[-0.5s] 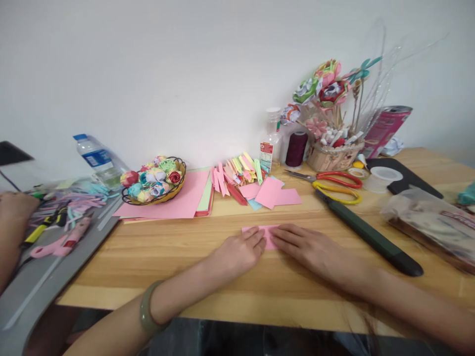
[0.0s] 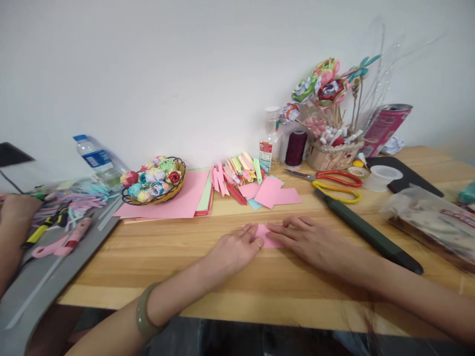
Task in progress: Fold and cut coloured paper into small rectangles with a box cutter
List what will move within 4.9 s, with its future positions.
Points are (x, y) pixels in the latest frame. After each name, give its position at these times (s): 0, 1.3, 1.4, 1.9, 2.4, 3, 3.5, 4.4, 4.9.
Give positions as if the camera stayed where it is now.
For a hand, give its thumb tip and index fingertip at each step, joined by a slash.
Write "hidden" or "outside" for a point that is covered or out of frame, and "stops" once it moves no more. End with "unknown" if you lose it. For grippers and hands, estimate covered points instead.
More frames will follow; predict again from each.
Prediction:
black and green box cutter: (367, 232) (353, 234) (339, 255) (327, 261) (322, 272) (316, 286) (317, 284) (302, 258) (292, 244)
left hand: (252, 247)/(257, 239) (255, 233)/(268, 227) (248, 227)/(263, 230) (249, 232)/(248, 217) (247, 234)/(254, 219) (260, 241)/(256, 217) (261, 241)/(256, 217) (261, 240)/(255, 216) (261, 240)/(252, 214)
right hand: (291, 246)/(268, 235) (378, 243)/(332, 220) (375, 262)/(321, 249) (359, 268)/(306, 260) unknown

